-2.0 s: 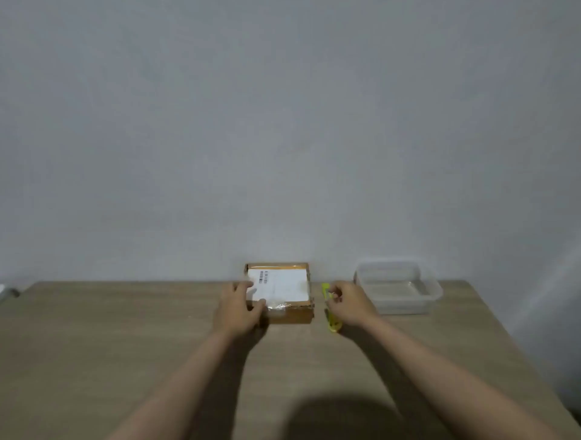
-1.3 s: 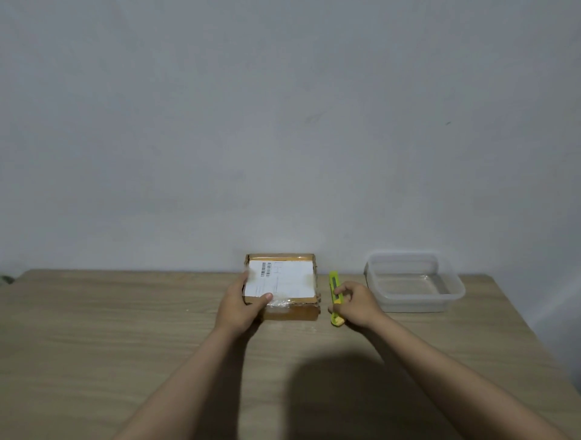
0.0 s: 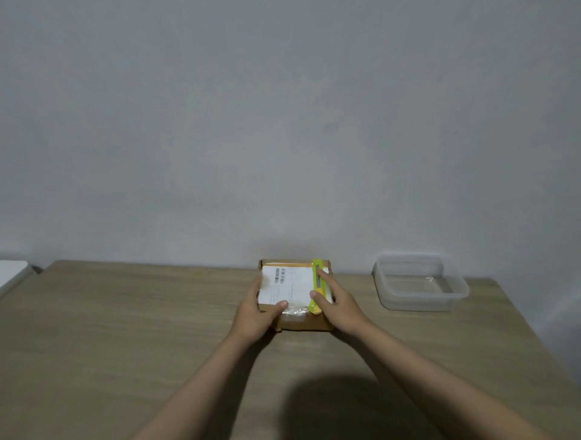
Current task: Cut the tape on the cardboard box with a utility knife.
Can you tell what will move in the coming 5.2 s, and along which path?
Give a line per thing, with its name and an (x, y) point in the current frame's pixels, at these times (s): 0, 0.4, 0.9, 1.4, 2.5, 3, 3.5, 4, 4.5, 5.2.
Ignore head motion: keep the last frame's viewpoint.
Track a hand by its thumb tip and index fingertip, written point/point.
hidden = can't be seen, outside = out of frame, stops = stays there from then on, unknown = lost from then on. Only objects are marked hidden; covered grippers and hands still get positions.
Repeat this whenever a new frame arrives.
cardboard box with white label: (294, 293) (290, 376) (292, 401) (293, 404) (293, 405) (292, 405) (290, 407) stops
yellow-green utility knife: (318, 286) (325, 369) (337, 395) (371, 406) (364, 415) (355, 406) (347, 405) (348, 415) (348, 420) (351, 428)
left hand: (286, 305)/(266, 274) (282, 404)/(253, 346) (280, 432)/(252, 371) (281, 433)/(252, 369) (280, 437)/(250, 372) outside/(249, 372) outside/(248, 372) outside/(247, 373) (280, 437)/(246, 374) (281, 435)/(245, 374)
right hand: (312, 292)/(317, 268) (317, 381)/(323, 342) (335, 412)/(334, 371) (373, 413)/(370, 386) (371, 426)/(363, 397) (363, 417)/(356, 390) (357, 429)/(352, 404) outside/(354, 418) outside/(354, 427) outside/(355, 434)

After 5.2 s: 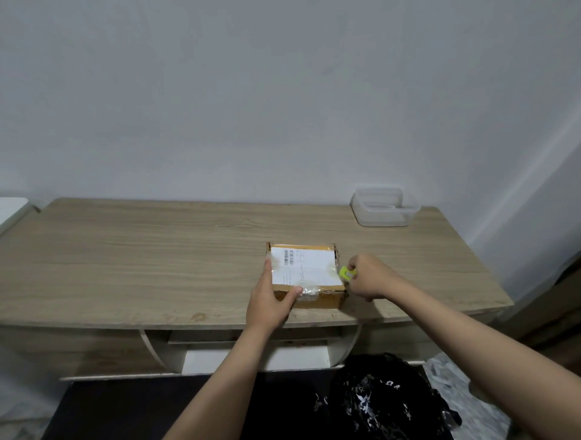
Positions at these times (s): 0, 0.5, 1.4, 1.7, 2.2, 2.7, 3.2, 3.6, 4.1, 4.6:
cardboard box with white label: (306, 273) (306, 274) (310, 276) (310, 276) (307, 273) (309, 276) (309, 289) stops
yellow-green utility knife: (348, 274) (348, 277) (357, 285) (361, 294) (373, 291) (372, 308) (367, 307) (362, 300) (362, 293) (360, 294)
left hand: (299, 287)/(268, 256) (299, 287)/(268, 257) (306, 291)/(274, 259) (307, 291)/(273, 259) (311, 289)/(270, 263) (281, 287)/(281, 255) (306, 325)/(286, 276) (312, 325)/(290, 278) (312, 323)/(287, 279) (312, 324)/(286, 280)
right hand: (357, 284)/(350, 279) (359, 287)/(351, 279) (369, 292)/(355, 282) (369, 293)/(361, 288) (379, 294)/(370, 286) (376, 315)/(371, 300) (370, 310)/(365, 295) (365, 303)/(360, 288) (366, 294)/(356, 285) (366, 295)/(357, 287)

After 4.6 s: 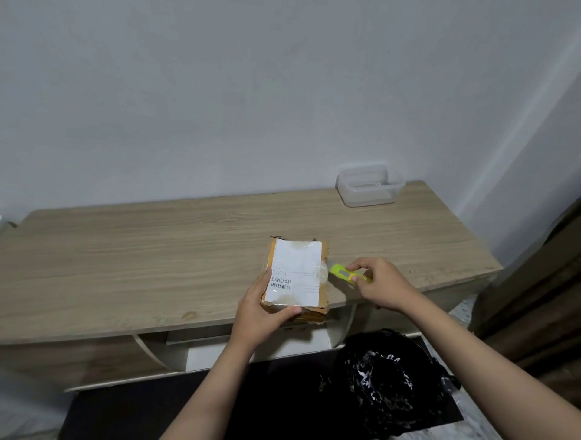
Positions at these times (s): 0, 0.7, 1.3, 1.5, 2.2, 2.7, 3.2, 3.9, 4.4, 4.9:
cardboard box with white label: (297, 277) (297, 278) (302, 278) (305, 278) (315, 273) (320, 272) (320, 272) (316, 271) (318, 271) (322, 267)
yellow-green utility knife: (349, 275) (346, 296) (368, 286) (367, 290) (370, 276) (365, 262) (363, 259) (356, 256) (360, 259) (364, 260)
left hand: (302, 310)/(274, 269) (303, 310)/(272, 270) (278, 285)/(276, 268) (276, 283)/(279, 257) (311, 300)/(281, 257) (325, 298)/(284, 260) (325, 294)/(283, 262) (324, 294)/(283, 263) (324, 292)/(284, 265) (326, 287)/(284, 260)
right hand: (354, 276)/(345, 269) (350, 296)/(341, 289) (371, 290)/(362, 276) (371, 294)/(362, 281) (378, 284)/(370, 268) (372, 271)/(365, 263) (371, 267)/(366, 260) (369, 270)/(358, 259) (372, 268)/(364, 262) (378, 270)/(370, 267)

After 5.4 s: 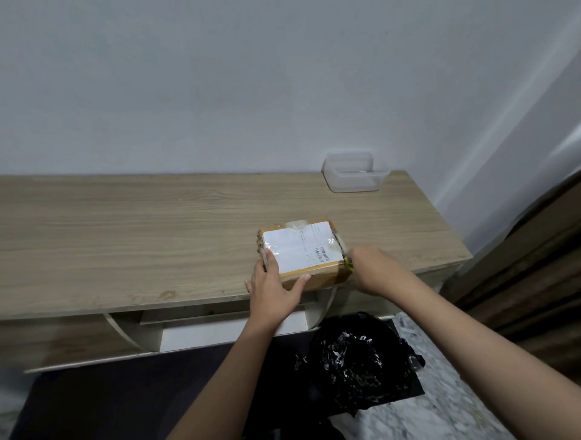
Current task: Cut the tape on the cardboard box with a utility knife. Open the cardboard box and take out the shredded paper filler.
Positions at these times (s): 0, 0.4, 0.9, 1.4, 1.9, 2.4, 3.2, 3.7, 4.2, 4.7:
cardboard box with white label: (303, 254) (307, 256) (289, 243) (277, 229) (277, 218) (274, 215) (270, 213) (272, 216) (274, 227) (276, 226)
yellow-green utility knife: (349, 264) (358, 270) (372, 263) (352, 245) (339, 217) (311, 193) stops
left hand: (306, 271)/(264, 246) (307, 276)/(268, 247) (280, 258)/(254, 230) (305, 248)/(256, 232) (279, 248)/(258, 219) (262, 237)/(246, 212) (244, 227)/(250, 201) (267, 236)/(247, 207) (260, 256)/(241, 219) (260, 260)/(242, 222)
right hand: (362, 269)/(353, 267) (366, 278)/(358, 272) (373, 269)/(370, 256) (354, 259)/(349, 232) (334, 221)/(335, 208) (315, 199)/(317, 194) (306, 202)/(300, 194) (295, 231)/(302, 222) (298, 224)/(304, 216) (310, 175)/(312, 170)

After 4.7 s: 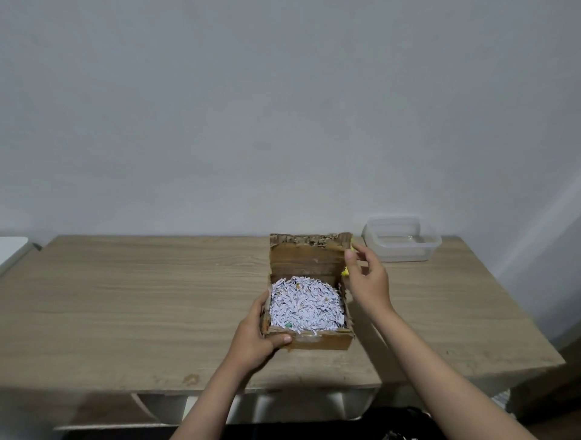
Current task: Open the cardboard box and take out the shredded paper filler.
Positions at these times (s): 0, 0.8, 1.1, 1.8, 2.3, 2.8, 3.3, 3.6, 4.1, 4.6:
white shredded paper filler: (306, 305) (307, 302) (307, 306) (308, 307) (311, 295) (315, 285) (359, 256) (450, 258) (499, 302) (533, 302)
left hand: (289, 341)/(272, 294) (303, 314)/(290, 273) (295, 325)/(301, 282) (299, 326)/(296, 291) (305, 322)/(307, 279) (312, 313)/(308, 270) (345, 281)/(338, 236) (409, 283)/(401, 239) (446, 333)/(428, 290) (444, 322)/(412, 271)
right hand: (347, 251)/(350, 243) (309, 307)/(312, 271) (308, 329)/(303, 279) (306, 331)/(304, 289) (312, 322)/(307, 283) (314, 312)/(310, 271) (348, 281)/(341, 235) (415, 285)/(403, 239) (448, 332)/(425, 291) (455, 318)/(437, 278)

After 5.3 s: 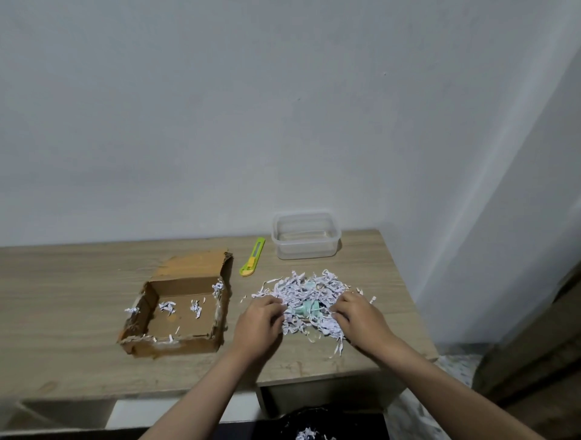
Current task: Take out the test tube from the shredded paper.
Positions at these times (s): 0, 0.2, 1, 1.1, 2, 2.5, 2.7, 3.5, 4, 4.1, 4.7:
test tube bundled with green bottle: (308, 309) (308, 309) (298, 312) (299, 312) (291, 302) (307, 286) (319, 281) (362, 256) (358, 249) stops
left hand: (281, 315)/(285, 308) (271, 315)/(274, 305) (277, 323)/(272, 311) (275, 326)/(270, 311) (271, 325)/(268, 304) (277, 324)/(266, 297) (287, 326)/(272, 296) (295, 315)/(279, 288) (295, 315)/(277, 283) (298, 318)/(285, 285) (290, 318)/(279, 309)
right hand: (334, 310)/(329, 309) (335, 304)/(331, 303) (305, 310)/(304, 299) (308, 307)/(308, 297) (296, 293)/(286, 279) (311, 277)/(312, 265) (325, 266)/(328, 257) (363, 241)/(362, 239) (336, 258)/(331, 253) (317, 272)/(311, 268) (310, 285)/(308, 286)

